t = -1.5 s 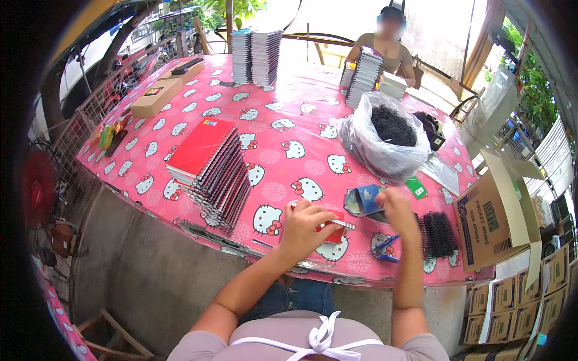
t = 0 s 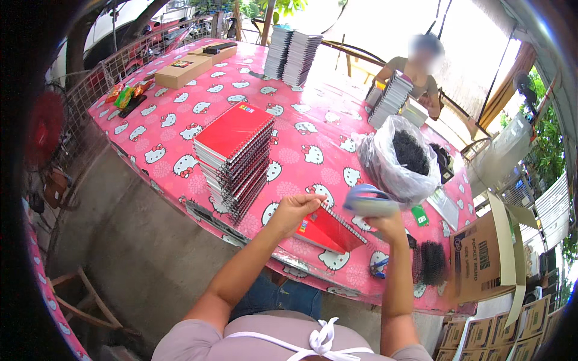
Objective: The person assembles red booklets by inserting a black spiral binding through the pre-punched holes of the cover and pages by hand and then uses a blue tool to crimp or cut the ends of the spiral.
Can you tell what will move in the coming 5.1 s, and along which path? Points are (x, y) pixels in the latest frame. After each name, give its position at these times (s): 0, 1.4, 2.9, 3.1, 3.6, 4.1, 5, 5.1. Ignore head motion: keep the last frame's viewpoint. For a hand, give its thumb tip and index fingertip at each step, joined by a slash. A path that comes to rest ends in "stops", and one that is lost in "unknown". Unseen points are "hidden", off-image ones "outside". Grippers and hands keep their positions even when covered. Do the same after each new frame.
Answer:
blue slide sandal: (370, 202) (378, 214) (378, 214) (378, 214) (378, 214) (378, 214) (384, 201) (413, 223)
blue-handled pliers: (379, 267) (340, 262) (388, 267) stops
red booklet: (331, 227) (331, 227) (238, 125) stops
red booklet: (312, 239) (312, 239) (345, 221) (354, 223) (348, 222) (348, 224) (343, 228) (344, 226)
black spiral coil: hidden hidden hidden (421, 254) (400, 247) (369, 238) (368, 245) (369, 244)
left hand: (319, 204)/(325, 198) (326, 247)/(329, 242) (346, 226)/(354, 220) (350, 228)/(355, 225) (349, 228)/(350, 223) (350, 230)/(350, 224) (349, 237)/(347, 220) (350, 237)/(348, 216)
right hand: (366, 218)/(368, 204) (337, 268)/(341, 259) (354, 234)/(362, 229) (411, 251)/(419, 250) (402, 247)/(405, 235) (363, 237)/(366, 231) (388, 227)/(396, 207) (384, 228)/(391, 208)

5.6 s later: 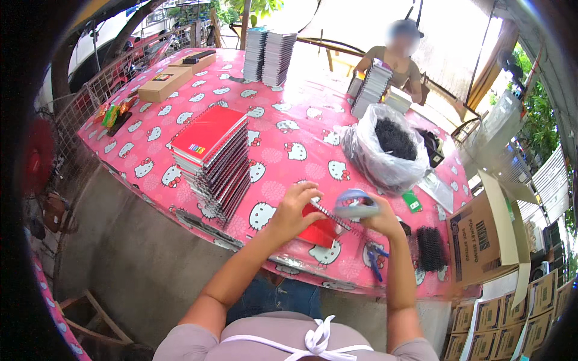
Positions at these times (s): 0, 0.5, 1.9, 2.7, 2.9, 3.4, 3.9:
blue slide sandal: (356, 205) (338, 193) (313, 190) stops
blue-handled pliers: (375, 259) (375, 259) (375, 259) (342, 254) (337, 254) (331, 261) (389, 250)
red booklet: (320, 224) (319, 222) (324, 198) (321, 218) (321, 217) (324, 221) (314, 221)
black spiral coil: (336, 219) (325, 210) (340, 196) (329, 220) (328, 219) (330, 220) hidden
left hand: (322, 215)/(319, 192) (312, 215)/(306, 201) (322, 225)/(319, 218) (318, 238)/(318, 229) (317, 237)/(317, 228) (314, 238)/(316, 230) (309, 222)/(311, 209)
right hand: (363, 219)/(362, 200) (351, 215)/(346, 197) (379, 208)/(386, 202) (339, 263)/(347, 240) (335, 268)/(336, 247) (341, 261)/(328, 261) (327, 228)/(322, 203)

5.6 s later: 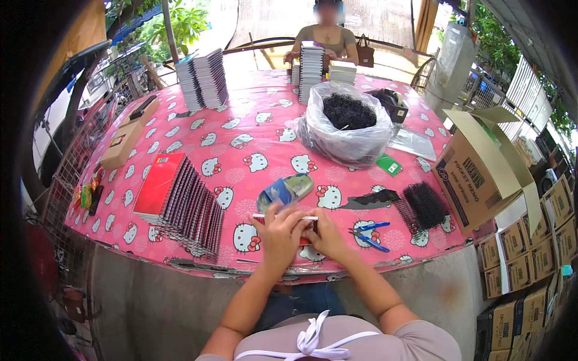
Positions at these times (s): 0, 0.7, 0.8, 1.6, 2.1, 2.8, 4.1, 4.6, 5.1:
blue slide sandal: (285, 192) (285, 192) (285, 192) (285, 192) (328, 172) (340, 182) (323, 188) stops
blue-handled pliers: (369, 235) (369, 235) (369, 235) (369, 235) (369, 235) (369, 235) (340, 250) (305, 264) (361, 230)
red booklet: (287, 222) (295, 224) (295, 224) (295, 227) (299, 223) (304, 225) (287, 223) (293, 229) (160, 173)
black spiral coil: hidden (344, 220) (341, 220) (329, 220) (338, 226) (318, 221) (300, 223) (298, 225) hidden
left hand: (305, 222)/(300, 209) (312, 225)/(304, 219) (312, 225)/(304, 219) (310, 226)/(304, 218) (311, 227)/(300, 218) (295, 220)/(284, 203) (297, 243)/(294, 234) (286, 245)/(284, 241) (133, 192)/(132, 197)
right hand: (302, 231)/(309, 214) (339, 221)/(337, 209) (336, 222)/(335, 210) (324, 216)/(323, 207) (336, 189)/(331, 174) (336, 196)/(332, 185) (342, 253)/(343, 237) (315, 250)/(304, 255) (345, 230)/(354, 215)

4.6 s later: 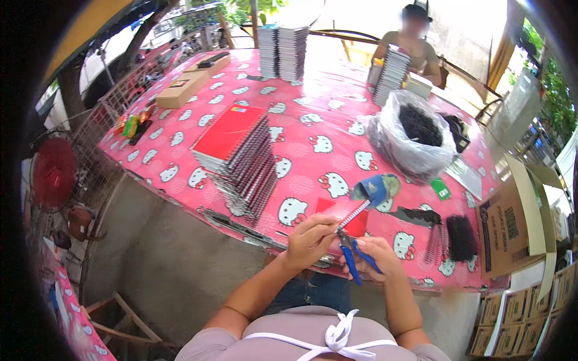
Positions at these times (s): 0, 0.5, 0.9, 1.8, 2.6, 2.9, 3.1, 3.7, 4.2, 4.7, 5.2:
blue slide sandal: (376, 190) (376, 190) (376, 190) (376, 190) (376, 190) (376, 190) (376, 190) (376, 190) (376, 190) (363, 182) (392, 201)
blue-handled pliers: (354, 253) (403, 239) (413, 247) stops
red booklet: (345, 218) (236, 121) stops
red booklet: (358, 227) (358, 227) (379, 218) (366, 212) (387, 233) (379, 237) (379, 236) (384, 238) (377, 232) (389, 235) (389, 234)
black spiral coil: hidden hidden hidden (430, 227) (365, 223) hidden hidden hidden hidden (362, 225) (354, 217)
left hand: (334, 231)/(336, 226) (194, 132)/(190, 137) (189, 143)/(172, 130) (362, 220)/(362, 215) (350, 211)/(350, 206) (350, 210)/(348, 204) (349, 209)/(349, 203) (359, 213)/(355, 205) (358, 217)/(354, 210) (355, 217)/(346, 197) (354, 217)/(348, 201)
right hand: (359, 244)/(346, 245) (385, 235)/(397, 224) (381, 219)/(390, 216) (426, 226)/(427, 215) (365, 213)/(364, 205) (357, 218)/(360, 212) (355, 214)/(361, 209) (352, 212)/(363, 203) (354, 210)/(359, 202) (362, 203)/(375, 175) (387, 215)/(391, 196)

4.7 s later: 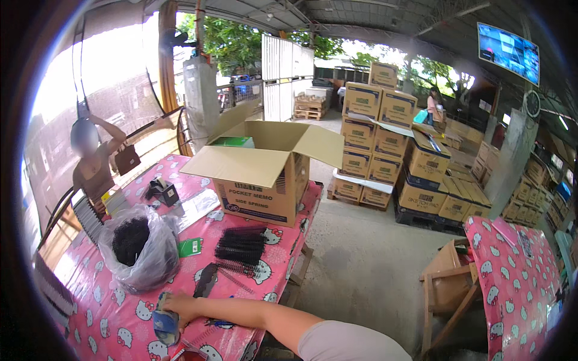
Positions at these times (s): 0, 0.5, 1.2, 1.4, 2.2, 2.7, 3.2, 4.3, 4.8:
blue slide sandal: (166, 319) (181, 312) (161, 325) (157, 331) (176, 321) stops
red booklet: (190, 353) (191, 350) (184, 355) (185, 357) (186, 359) hidden hidden outside outside
black spiral coil: (195, 348) (189, 349) (181, 349) (180, 351) (180, 358) hidden hidden outside outside
left hand: (185, 353)/(168, 351) (186, 353)/(172, 351) (166, 360)/(154, 355) (161, 359)/(156, 354) outside/(159, 360) outside/(162, 355) outside/(167, 359) outside outside
right hand: (186, 326)/(163, 305) (194, 320)/(178, 310) (181, 335)/(161, 326) (182, 332)/(164, 324) (189, 316)/(176, 303) (173, 358)/(167, 349) outside/(173, 359) outside outside

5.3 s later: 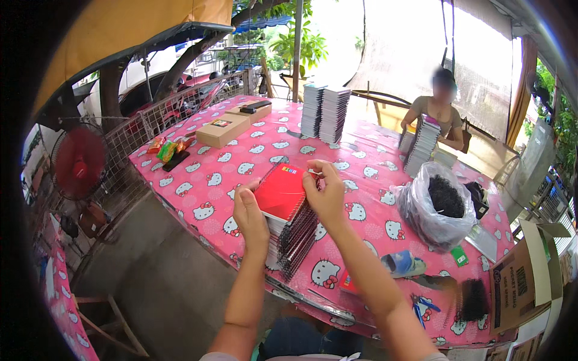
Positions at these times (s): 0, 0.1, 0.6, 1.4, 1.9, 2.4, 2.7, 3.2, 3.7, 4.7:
blue slide sandal: (403, 265) (403, 265) (403, 265) (403, 265) (403, 265) (403, 265) (403, 265) (403, 265) (403, 265) (439, 263)
red booklet: (349, 282) (349, 282) (349, 282) (379, 283) (386, 287) (380, 285) (378, 280) (380, 282) (384, 288) (382, 287)
black spiral coil: hidden hidden hidden hidden hidden hidden (398, 285) (404, 285) (401, 285) (411, 290)
left hand: (240, 188)/(254, 181) (243, 184)/(258, 183) (232, 241)/(235, 219) (367, 265)/(365, 259) (382, 276)/(379, 269) (375, 277)/(372, 273) (383, 282)/(380, 277) (386, 282)/(384, 277) (389, 282)/(387, 277) (390, 286)/(388, 274)
right hand: (310, 172)/(315, 159) (309, 171)/(313, 160) (408, 243)/(419, 234) (427, 287)/(429, 283) (384, 275)/(386, 268) (387, 283)/(386, 277) (397, 285)/(397, 278) (398, 285)/(402, 279) (397, 282)/(401, 283) (414, 275)/(418, 263)

